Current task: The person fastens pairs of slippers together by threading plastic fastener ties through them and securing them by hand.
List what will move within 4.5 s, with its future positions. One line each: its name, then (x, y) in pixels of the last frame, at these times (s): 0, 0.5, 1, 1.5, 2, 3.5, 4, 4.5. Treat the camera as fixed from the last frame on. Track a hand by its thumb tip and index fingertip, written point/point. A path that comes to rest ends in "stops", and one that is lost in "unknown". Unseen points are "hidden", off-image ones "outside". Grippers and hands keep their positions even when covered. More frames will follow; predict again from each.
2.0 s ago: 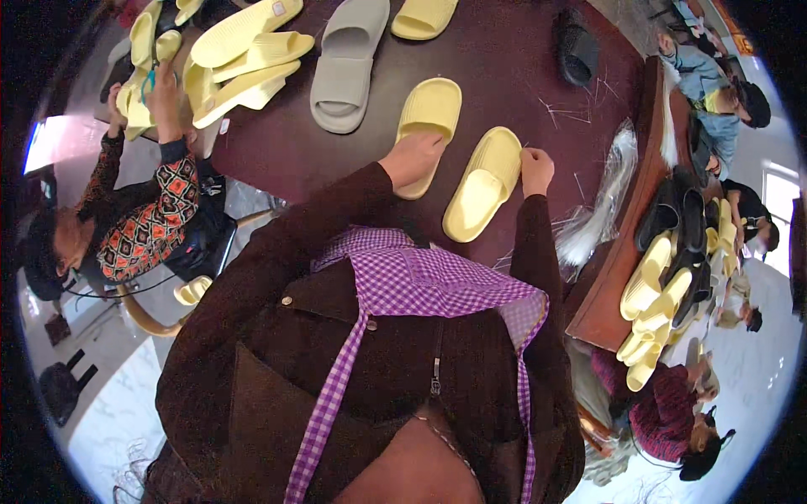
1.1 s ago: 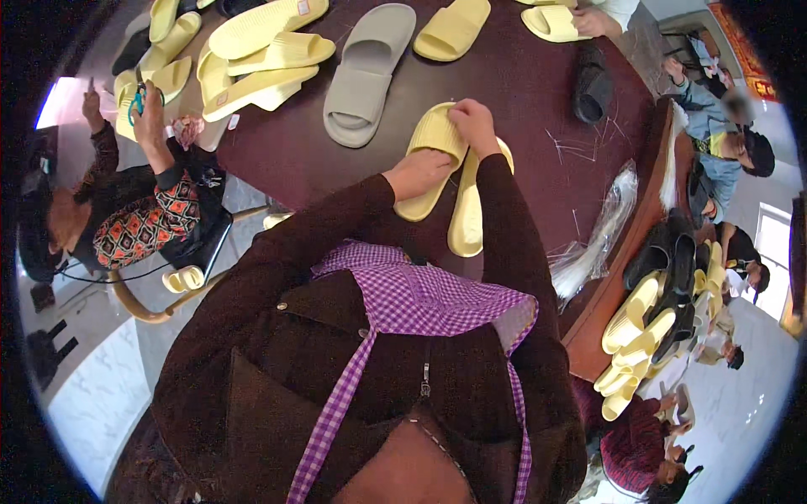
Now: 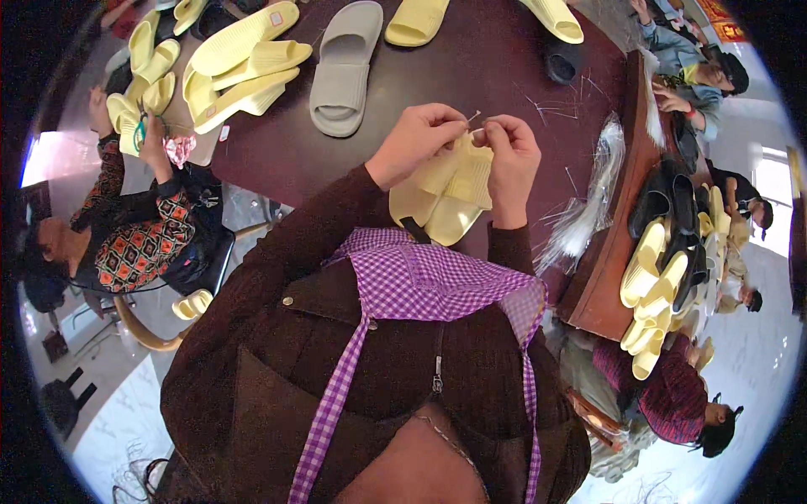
yellow slide slipper: (424, 183) (424, 194) (422, 191) (421, 179) (412, 194) (395, 165) (575, 178) (646, 217)
yellow slide slipper: (463, 193) (461, 211) (459, 211) (458, 213) (441, 234) (450, 165) (618, 187) (634, 269)
clear plastic fastener tie: (474, 121) (471, 134) (468, 136) (467, 148) (466, 168) hidden hidden hidden
gray slide slipper: (339, 89) (339, 89) (339, 89) (339, 89) (339, 89) (339, 89) (377, 93) (442, 98)
gray slide slipper: (351, 37) (351, 37) (351, 37) (351, 37) (351, 37) (351, 37) (392, 37) (420, 45)
yellow slide slipper: (262, 62) (262, 62) (262, 62) (262, 62) (262, 62) (284, 59) (308, 77) (378, 112)
yellow slide slipper: (247, 98) (247, 98) (247, 98) (247, 98) (247, 98) (272, 97) (290, 126) (374, 182)
left hand: (462, 125)/(466, 126) (463, 133)/(467, 135) (463, 134)/(469, 134) (457, 144)/(460, 144) (462, 163)/(461, 163) (290, 93)/(288, 57) (341, 101)/(345, 84) (417, 127)/(422, 104)
right hand: (491, 125)/(488, 120) (479, 142)/(477, 138) (477, 144)/(477, 140) (470, 150)/(480, 141) (471, 167)/(479, 155) (417, 175)/(431, 172) (599, 196)/(604, 200) (526, 138)/(525, 134)

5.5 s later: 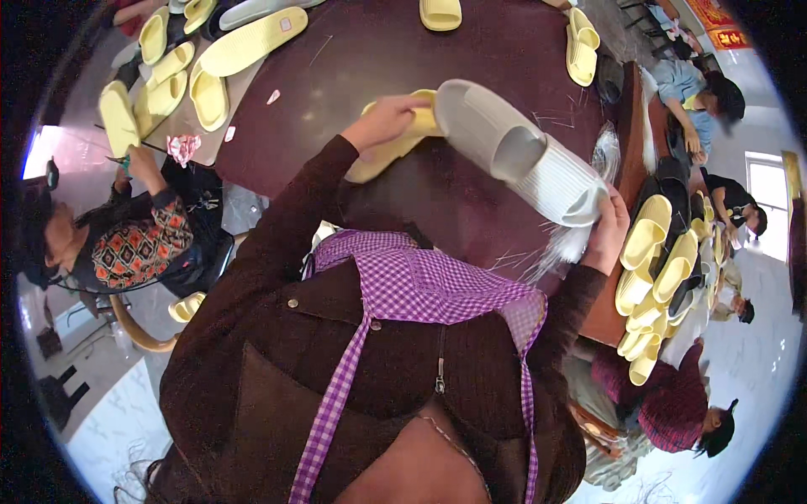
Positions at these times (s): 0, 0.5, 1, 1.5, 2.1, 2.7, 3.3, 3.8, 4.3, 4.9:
gray slide slipper: (552, 179) (491, 160) (478, 119) (497, 169) (492, 195) (471, 226) (476, 213) (458, 212) stops
gray slide slipper: (487, 127) (410, 172) (382, 155) (379, 151) (459, 136) (416, 96) (414, 135) (447, 143) stops
yellow slide slipper: (403, 113) (401, 93) (401, 93) (401, 93) (401, 93) (401, 93) (401, 93) (533, 178) (562, 147) (512, 215)
yellow slide slipper: (385, 151) (364, 122) (364, 122) (364, 122) (364, 122) (364, 122) (478, 151) (489, 154) (502, 127) (478, 191)
left hand: (417, 121)/(427, 99) (385, 168)/(399, 133) (337, 159)/(352, 135) (336, 123)/(348, 107) (410, 134)/(406, 127) (347, 101)/(355, 96) (365, 143)/(368, 134) (427, 144)/(449, 121) (499, 83)/(494, 83) (486, 124)/(480, 133)
right hand: (602, 194)/(600, 182) (540, 133)/(534, 124) (530, 84)/(529, 80) (527, 104)/(520, 95) (532, 131)/(527, 123) (461, 185)/(453, 171) (474, 162)/(466, 138) (530, 187)/(538, 173) (556, 167)/(561, 161) (511, 203)/(504, 190)

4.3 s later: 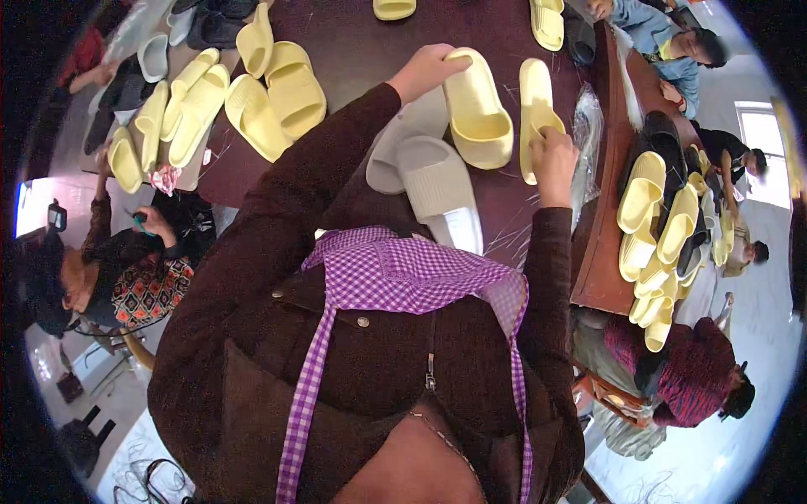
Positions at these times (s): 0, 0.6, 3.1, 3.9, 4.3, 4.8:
gray slide slipper: (440, 193) (440, 193) (440, 193) (539, 234) (498, 149) (474, 137)
gray slide slipper: (403, 139) (403, 139) (403, 139) (424, 136) (443, 179) (441, 166)
yellow slide slipper: (538, 118) (499, 194) (606, 270) stops
yellow slide slipper: (477, 108) (463, 175) (579, 214) stops
left hand: (469, 65)/(464, 66) (462, 107)/(459, 117) (361, 154)/(358, 148) (392, 137)/(403, 125) (409, 156)/(413, 157) (444, 181)/(462, 176)
right hand: (539, 141)/(544, 134) (498, 183)/(490, 170) (562, 219)/(564, 203) (552, 247)/(557, 237) (521, 167)/(525, 156) (606, 270)/(618, 268)

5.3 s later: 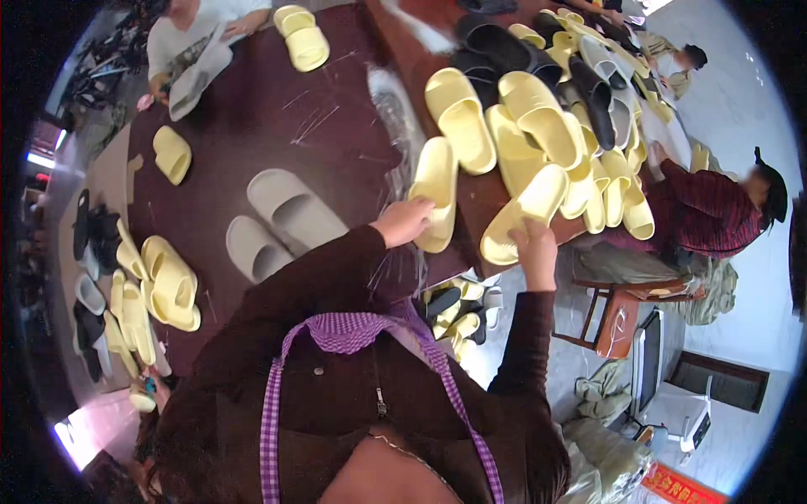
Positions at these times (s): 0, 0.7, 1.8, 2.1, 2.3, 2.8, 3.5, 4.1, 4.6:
gray slide slipper: (298, 213) (298, 213) (298, 213) (298, 213) (298, 213) (293, 216) (283, 246) stops
yellow slide slipper: (526, 213) (545, 172) (549, 153) stops
yellow slide slipper: (434, 193) (486, 127) (487, 136) stops
clear plastic fastener tie: hidden hidden hidden hidden hidden (391, 265) (326, 227) (283, 268) (303, 308)
left hand: (427, 224)/(430, 207) (482, 151)/(478, 139) (343, 260)/(341, 244) (264, 315)/(257, 301) (259, 302)/(246, 284) (275, 231)/(276, 223) (313, 260)/(318, 249) (251, 262)/(261, 263) (276, 300)/(285, 300)
right hand: (516, 229)/(524, 220) (543, 193)/(543, 184) (399, 246)/(395, 234) (327, 273)/(323, 265) (330, 297)/(329, 290) (390, 261)/(390, 254) (348, 255)/(345, 253) (301, 287)/(297, 281) (302, 274)/(301, 291)

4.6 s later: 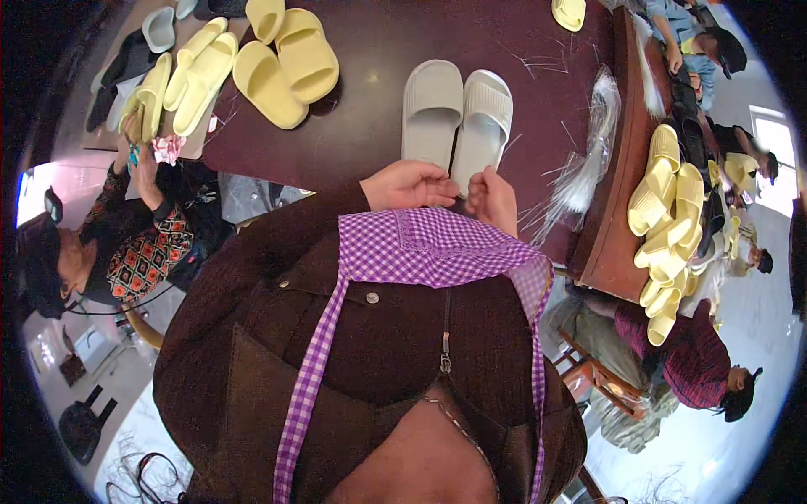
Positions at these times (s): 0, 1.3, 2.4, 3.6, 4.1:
gray slide slipper: (482, 130) (482, 130) (482, 130) (487, 146) (490, 155)
clear plastic fastener tie: (463, 198) (509, 144) hidden (477, 92) (481, 102)
left hand: (442, 170)/(450, 177) (455, 123)/(458, 129) (450, 121)/(455, 127) (469, 95)/(476, 93) (474, 103)/(480, 102)
right hand: (488, 170)/(473, 182) (525, 125)/(522, 125) (441, 71)/(443, 73) (484, 103)/(480, 100) (488, 111)/(487, 112)

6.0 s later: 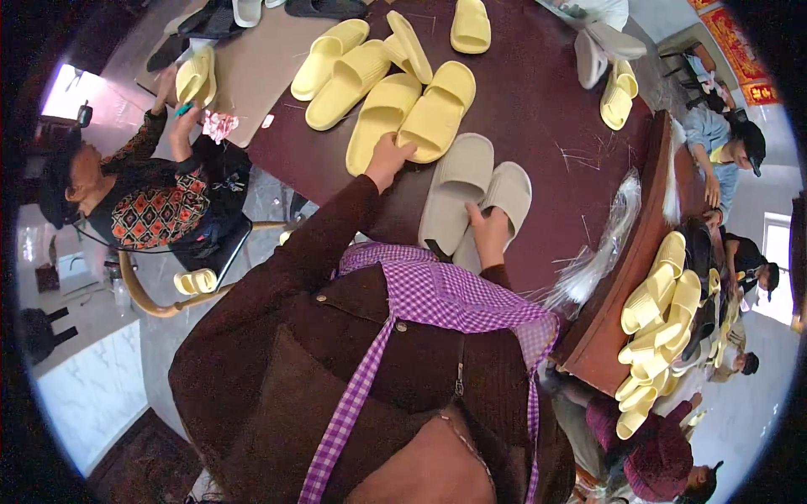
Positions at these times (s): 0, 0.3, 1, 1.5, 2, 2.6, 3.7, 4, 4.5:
gray slide slipper: (497, 212) (522, 211) (543, 204) (693, 298) (686, 266) stops
gray slide slipper: (456, 193) (458, 195) (496, 211) (665, 293) (674, 261) stops
nested pair of small yellow slippers: (438, 111) (437, 112) (440, 114) (440, 120) (440, 120) (506, 167) (564, 177) (568, 165) (568, 165)
yellow slide slipper: (382, 122) (382, 122) (382, 122) (382, 122) (382, 122) (443, 187) (503, 193) stops
yellow slide slipper: (349, 83) (349, 83) (349, 83) (349, 83) (349, 83) (410, 124) (494, 136) stops
yellow slide slipper: (328, 57) (328, 57) (328, 57) (328, 57) (334, 51) (396, 85) (437, 101) stops
yellow slide slipper: (409, 47) (409, 47) (409, 47) (409, 47) (409, 47) (474, 86) (533, 117) stops
nested pair of large yellow slippers: hidden hidden (360, 86) (360, 86) (360, 86) (452, 142) (523, 137) (492, 81) (453, 144)
left hand: (409, 144)/(400, 134) (414, 148)/(414, 149) (413, 152)/(416, 163) (322, 106)/(305, 99) (332, 50)/(324, 45) (413, 97)/(408, 95) (468, 157)/(483, 133) (439, 119)/(443, 96) (401, 140)/(410, 130)
right hand: (477, 208)/(489, 215) (517, 207)/(522, 221) (533, 215)/(539, 220) (691, 283)/(696, 284) (487, 246)/(486, 239) (512, 201)/(530, 184) (554, 207)/(549, 204) (531, 208)/(526, 206) (538, 179)/(544, 172)

